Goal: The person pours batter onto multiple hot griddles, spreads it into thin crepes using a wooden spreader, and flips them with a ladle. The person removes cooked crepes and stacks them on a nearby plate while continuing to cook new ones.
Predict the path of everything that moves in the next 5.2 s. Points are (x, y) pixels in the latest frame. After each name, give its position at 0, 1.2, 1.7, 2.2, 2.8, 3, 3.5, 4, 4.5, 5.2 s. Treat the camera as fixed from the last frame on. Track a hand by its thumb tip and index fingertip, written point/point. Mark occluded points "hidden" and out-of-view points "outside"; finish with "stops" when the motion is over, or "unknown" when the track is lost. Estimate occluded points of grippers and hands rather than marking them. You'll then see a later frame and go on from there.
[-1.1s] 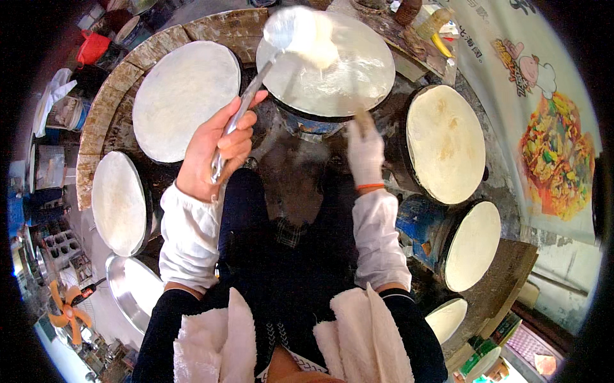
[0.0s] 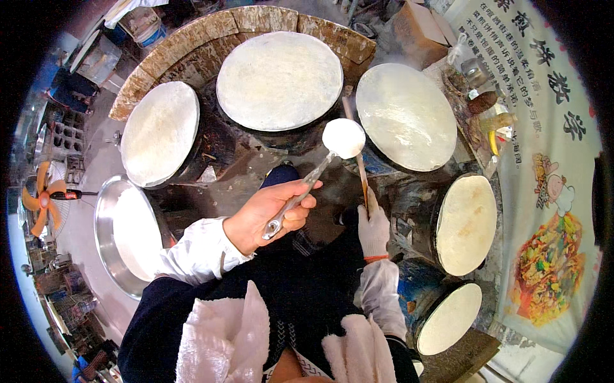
metal ladle: (319, 170) (198, 162) (185, 147) (174, 150) (158, 148) (160, 137) (165, 148) stops
long wooden spreader stick: (359, 158) (307, 119) (285, 83) (242, 153) (267, 98) (286, 83) (285, 82) (287, 77) (282, 78) (304, 67)
left hand: (304, 183)/(321, 184) (192, 180)/(207, 172) (179, 166)/(191, 158) (170, 165)/(183, 156) (161, 172)/(171, 158) (151, 163)/(167, 153) (156, 165)/(173, 156) stops
right hand: (364, 207)/(371, 189) (325, 165)/(328, 148) (301, 115)/(307, 100) (279, 183)/(269, 177) (291, 135)/(284, 126) (298, 113)/(305, 105) (300, 117)/(308, 97) (300, 112)/(307, 93) (292, 106)/(301, 93) (313, 96)/(325, 85)

